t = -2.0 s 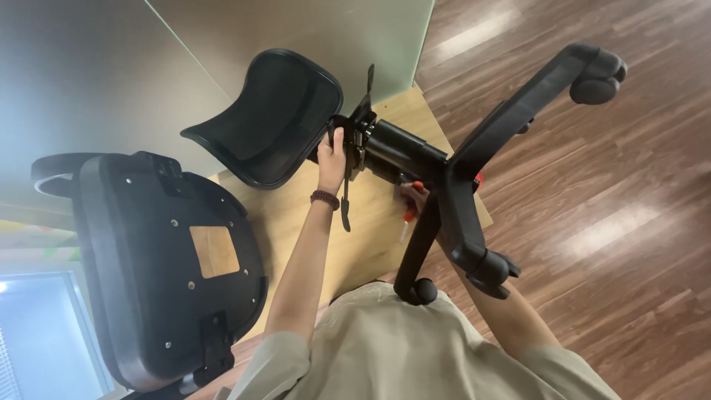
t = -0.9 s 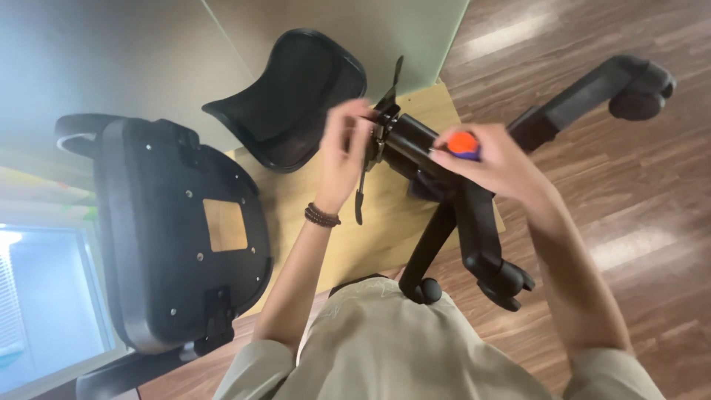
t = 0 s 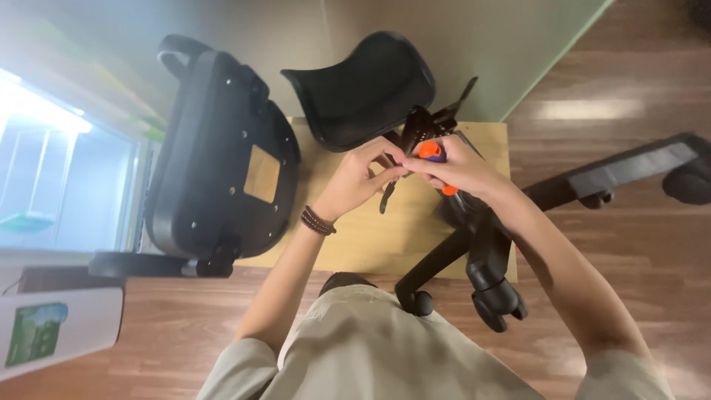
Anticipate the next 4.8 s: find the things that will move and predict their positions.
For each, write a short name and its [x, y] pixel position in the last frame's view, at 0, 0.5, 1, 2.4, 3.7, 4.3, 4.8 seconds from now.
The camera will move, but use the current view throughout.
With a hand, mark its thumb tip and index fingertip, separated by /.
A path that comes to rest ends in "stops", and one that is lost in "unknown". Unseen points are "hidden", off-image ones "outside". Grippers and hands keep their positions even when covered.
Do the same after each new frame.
orange and blue screwdriver: [440, 169] [400, 200] [335, 229] [235, 237] [234, 237] [238, 227] [249, 184]
black chair seat with armrests: [224, 167] [224, 167] [224, 167] [288, 215] [340, 217] [333, 214] [280, 216]
small silver screw: hidden [320, 171] [272, 193] hidden hidden hidden [215, 196]
left hand: [401, 168]/[402, 158] [317, 165]/[325, 170] [251, 184]/[251, 194] [214, 214]/[216, 218] [290, 198]/[288, 194] [281, 184]/[278, 179] [221, 154]/[222, 149]
right hand: [405, 164]/[413, 172] [385, 215]/[370, 205] [344, 255]/[333, 229] [280, 268]/[238, 231] [248, 240]/[239, 220] [246, 234]/[238, 213] [252, 206]/[242, 180]

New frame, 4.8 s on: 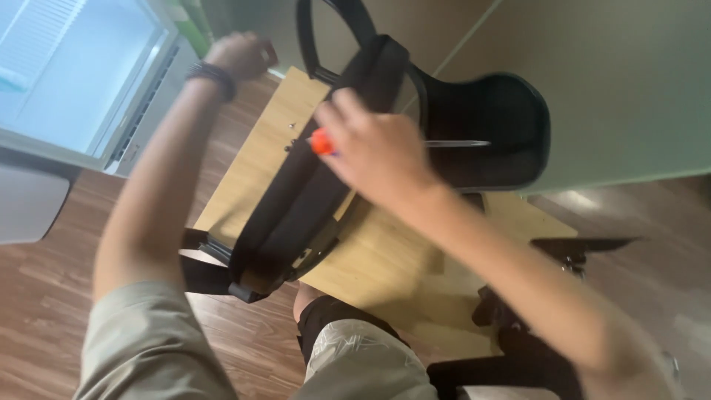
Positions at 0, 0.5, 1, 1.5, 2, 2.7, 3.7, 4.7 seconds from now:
orange and blue screwdriver: [372, 143] [534, 189] [556, 150] [555, 165] [569, 195] [392, 209] [449, 185] [449, 185]
office chair frame with mesh backrest and wheeled base: [533, 283] [527, 222] [517, 183] [512, 188] [522, 215] [508, 234] [510, 246] [521, 256]
black chair seat with armrests: [322, 172] [323, 116] stops
left hand: [271, 71]/[273, 65] [432, 230]/[438, 209] [416, 129]/[401, 97] [409, 111]/[392, 79] [406, 104]/[378, 91] [404, 119]/[377, 105] [405, 114]/[390, 102] [419, 109]/[412, 112]
right hand: [323, 155]/[331, 125] [486, 202]/[498, 184] [517, 152]/[531, 161] [510, 174]/[521, 169] [527, 206]/[537, 203] [357, 208]/[370, 196] [540, 226]/[587, 225] [560, 255]/[550, 275]

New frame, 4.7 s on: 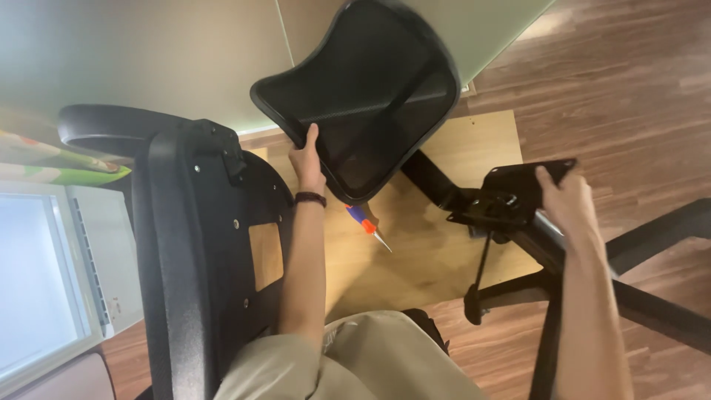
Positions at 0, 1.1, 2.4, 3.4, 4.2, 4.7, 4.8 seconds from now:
orange and blue screwdriver: [366, 223] [366, 223] [366, 223] [366, 223] [366, 223] [328, 196] [335, 196]
office chair frame with mesh backrest and wheeled base: [500, 203] [569, 341] [547, 313] outside stops
left hand: [314, 124]/[312, 126] [480, 232]/[461, 223] [534, 288]/[522, 284] [541, 300]/[529, 289] [302, 238]/[288, 204] [288, 232]/[257, 206] [284, 241]/[259, 215]
right hand: [539, 171]/[543, 192] [606, 348]/[599, 350] [556, 337]/[546, 338] [551, 327]/[547, 317] [355, 223]/[351, 208] [327, 200]/[327, 182] [327, 198]/[327, 171]

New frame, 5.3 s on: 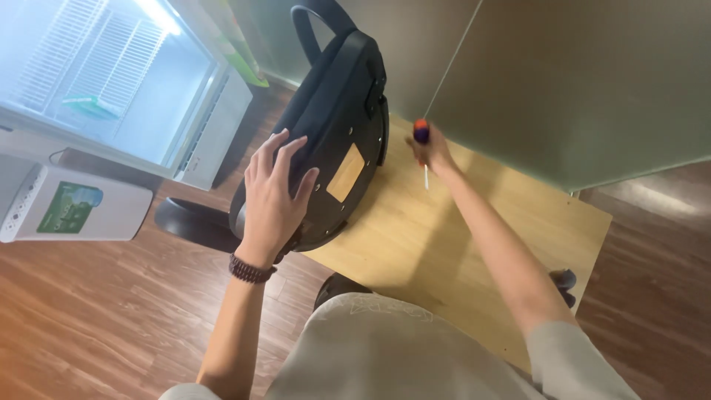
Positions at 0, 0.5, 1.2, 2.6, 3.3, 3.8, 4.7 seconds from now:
orange and blue screwdriver: [423, 144] [403, 65] [413, 104] [627, 248] [627, 256] [609, 242] [599, 224]
black chair seat with armrests: [322, 156] [308, 174] [305, 185] [459, 235] [507, 234] [493, 223] [494, 215]
left hand: [310, 173]/[301, 143] [284, 234]/[233, 201] [291, 263]/[233, 245] [377, 91]/[369, 101] [456, 110]/[433, 119] [440, 112]/[420, 124] [404, 163]/[383, 141]
right hand: [407, 142]/[416, 136] [366, 88]/[361, 30] [379, 107]/[382, 84] [612, 196]/[612, 214] [617, 223]/[624, 243] [599, 209]/[607, 235] [583, 206]/[596, 218]

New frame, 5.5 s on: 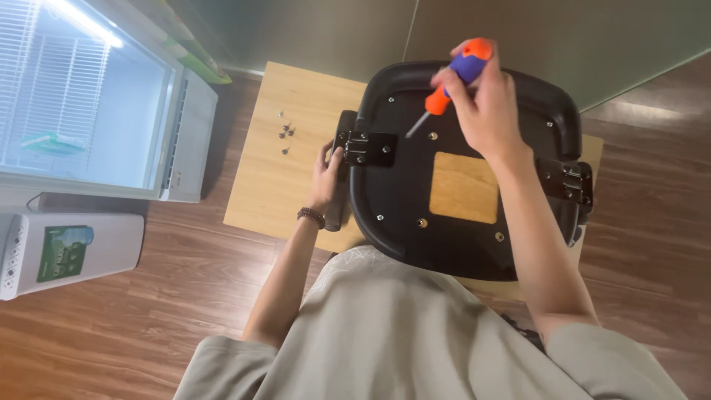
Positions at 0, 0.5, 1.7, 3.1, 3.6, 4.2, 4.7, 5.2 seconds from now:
orange and blue screwdriver: [447, 91] [373, 98] [389, 116] [383, 119] [379, 119] [360, 122] [353, 114] [348, 114]
black chair seat with armrests: [464, 172] [471, 172] [482, 179] [480, 180] [483, 176] [481, 183] stops
left hand: [337, 149]/[338, 139] [340, 148]/[342, 137] [357, 146]/[361, 149] [360, 151]/[351, 145] [356, 149]/[353, 144] [355, 155]/[359, 147] stops
right hand: [450, 72]/[460, 52] [358, 102]/[371, 78] [388, 114]/[415, 76] [385, 120]/[411, 84] [380, 120]/[405, 83] [347, 122]/[371, 80] [353, 102]/[355, 76] [348, 110]/[336, 86]

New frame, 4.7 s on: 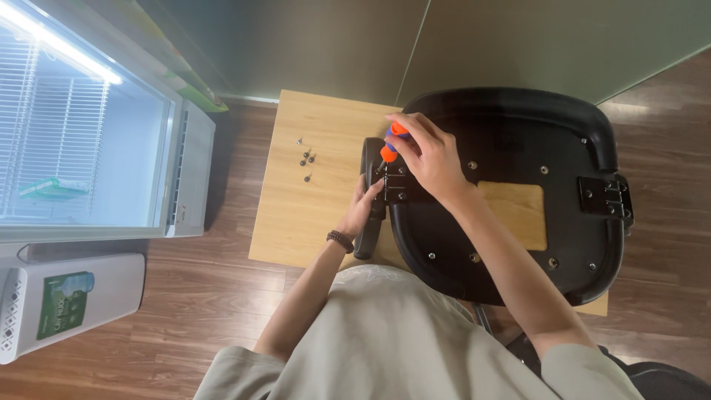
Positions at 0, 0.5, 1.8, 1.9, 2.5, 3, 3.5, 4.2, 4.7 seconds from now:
orange and blue screwdriver: [391, 149] [386, 150] [378, 159] [379, 164] [386, 157] [385, 159] [389, 155] [386, 157] [388, 162]
right hand: [389, 137]/[391, 113] [385, 146]/[373, 125] [381, 148]/[375, 133] [385, 148]/[377, 134] [395, 145]/[392, 122] [388, 155]/[389, 135] [394, 149]/[399, 129] [397, 150]/[389, 127] [393, 154]/[393, 137]

